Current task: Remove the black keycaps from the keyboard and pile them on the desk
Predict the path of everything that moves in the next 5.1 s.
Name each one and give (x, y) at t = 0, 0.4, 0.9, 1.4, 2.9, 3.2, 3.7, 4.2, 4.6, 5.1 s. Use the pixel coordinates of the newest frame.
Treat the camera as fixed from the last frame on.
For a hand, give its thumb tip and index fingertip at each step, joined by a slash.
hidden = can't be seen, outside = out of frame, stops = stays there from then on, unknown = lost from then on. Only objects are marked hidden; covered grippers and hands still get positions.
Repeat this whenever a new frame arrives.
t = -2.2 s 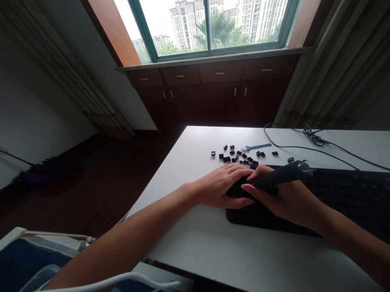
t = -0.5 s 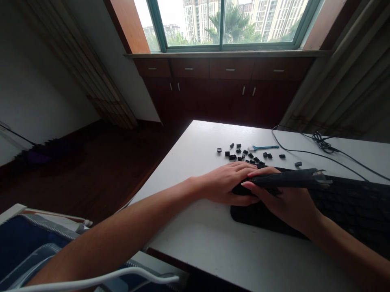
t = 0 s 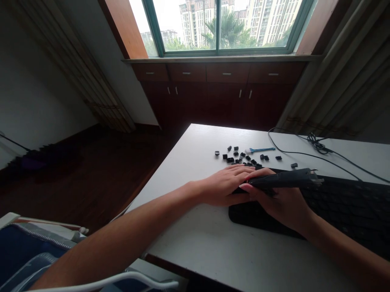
dark gray keycap puller: (283, 179) (297, 165) (288, 167) (282, 172) (282, 177) (284, 177) (293, 169) (290, 165) (287, 170) (284, 177)
left hand: (255, 201)/(265, 177) (256, 203)/(261, 188) (252, 200)/(259, 183) (250, 201)/(254, 187) (248, 201)/(266, 181) (254, 205)/(270, 176) (254, 200)/(261, 186) (251, 198)/(260, 184) (243, 188)/(255, 184) (238, 185)/(250, 187)
right hand: (248, 187)/(249, 181) (257, 173)/(258, 172) (256, 182)/(254, 180) (254, 188)/(250, 183) (254, 188)/(248, 186) (254, 189)/(247, 182) (262, 177)/(257, 175) (262, 175)/(257, 181) (257, 180)/(252, 179) (255, 189)/(252, 185)

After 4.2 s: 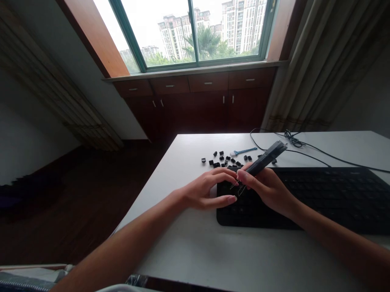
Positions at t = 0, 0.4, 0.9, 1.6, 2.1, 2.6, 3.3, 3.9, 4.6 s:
dark gray keycap puller: (262, 163) (261, 168) (260, 175) (263, 175) (262, 174) (263, 176) (262, 172) (259, 172) (262, 177)
left hand: (234, 200)/(242, 185) (227, 191)/(237, 185) (223, 189)/(234, 189) (224, 187)/(234, 188) (224, 184)/(234, 185) (230, 188)/(236, 186) (232, 189)/(233, 184) (235, 200)/(236, 186) (224, 196)/(238, 184)
right hand: (240, 176)/(238, 182) (236, 182)/(234, 181) (236, 190)/(235, 187) (237, 194)/(235, 187) (235, 189)/(236, 186) (237, 190)/(235, 185) (241, 181)/(236, 180) (240, 185)/(234, 180) (240, 189)/(234, 180)

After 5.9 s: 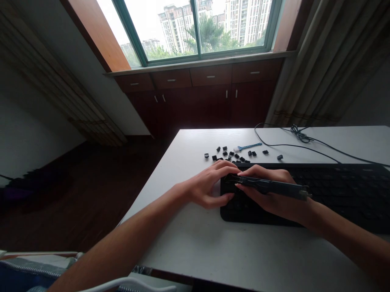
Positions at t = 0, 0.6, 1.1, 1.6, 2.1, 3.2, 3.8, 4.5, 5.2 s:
dark gray keycap puller: (271, 187) (268, 176) (265, 172) (265, 182) (256, 181) (240, 184) (241, 182) stops
left hand: (230, 199)/(245, 175) (231, 198)/(246, 176) (231, 197)/(245, 176) (230, 195)/(244, 174) (230, 198)/(243, 174) (232, 193)/(240, 169) (233, 194)/(238, 173) (234, 192)/(233, 180) (241, 191)/(238, 176)
right hand: (243, 188)/(241, 181) (242, 184)/(239, 176) (241, 182)/(238, 176) (239, 185)/(237, 176) (234, 185)/(227, 178) (220, 188)/(222, 187) (220, 188)/(216, 183) stops

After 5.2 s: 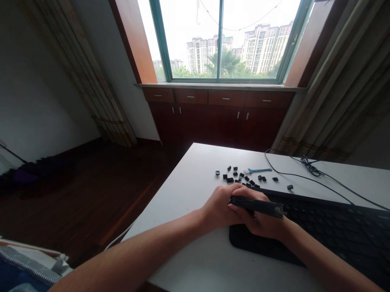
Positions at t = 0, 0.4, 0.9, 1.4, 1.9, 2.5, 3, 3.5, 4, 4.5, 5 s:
dark gray keycap puller: (257, 206) (259, 206) (255, 193) (279, 177) (284, 172) stops
black keycap: hidden hidden hidden hidden hidden (234, 181) (231, 187) (231, 187) (230, 182) (226, 177) hidden
left hand: (254, 216)/(250, 200) (254, 215)/(247, 201) (252, 215)/(255, 197) (238, 225)/(248, 191) (237, 219)/(237, 207) (235, 184)/(231, 184) (230, 181)/(229, 180) (230, 187)/(232, 182) (229, 188)/(232, 180) (225, 181)/(226, 175) (233, 186)/(235, 182)
right hand: (235, 209)/(232, 202) (234, 208)/(233, 201) (236, 203)/(232, 196) (251, 189)/(249, 185) (264, 172)/(257, 178) stops

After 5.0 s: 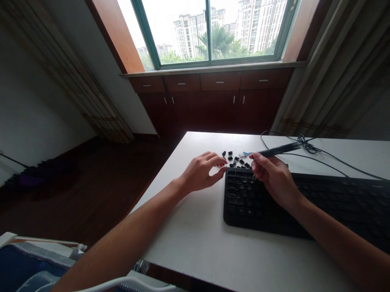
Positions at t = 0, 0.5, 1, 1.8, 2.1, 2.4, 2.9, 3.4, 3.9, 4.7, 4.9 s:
dark gray keycap puller: (275, 151) (275, 151) (273, 152) (275, 154) (275, 153) (275, 154) (273, 155) (274, 155) (273, 156) (266, 162) (268, 167)
left hand: (225, 170)/(227, 166) (230, 183)/(232, 176) (227, 171)/(228, 168) (230, 176)/(231, 173) (231, 171)/(230, 171) (230, 172)/(230, 172) (231, 174)/(231, 174) (230, 173)/(230, 173) (231, 171)/(231, 171) (230, 175)/(232, 173) (230, 177)/(234, 174)
right hand: (255, 153)/(249, 159) (255, 153)/(249, 160) (251, 158)/(247, 167) (252, 156)/(246, 161) (253, 157)/(247, 163) (253, 157)/(246, 164) (251, 158)/(245, 168) (251, 158)/(246, 168) (249, 160)/(246, 168) (241, 174)/(238, 172) (246, 182)/(240, 179)

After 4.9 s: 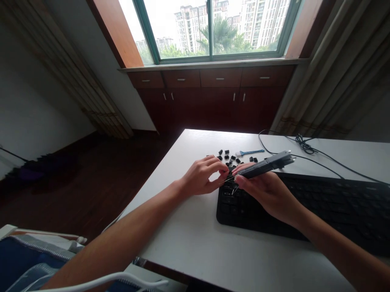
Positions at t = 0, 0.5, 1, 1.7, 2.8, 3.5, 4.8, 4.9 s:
dark gray keycap puller: (262, 168) (272, 179) (273, 186) (278, 197) (264, 201) (269, 198) (273, 185) (274, 184)
left hand: (225, 176)/(229, 173) (226, 176)/(230, 174) (226, 178)/(230, 175) (229, 184)/(235, 182) (247, 205)/(252, 185) (241, 207)/(254, 189) (248, 200)/(257, 177) (248, 199)/(257, 177)
right hand: (239, 182)/(234, 179) (247, 194)/(243, 182) (247, 197)/(241, 185) (248, 202)/(246, 194) (236, 200)/(235, 194) (237, 202)/(239, 198) (243, 186)/(250, 203) (246, 182)/(250, 199)

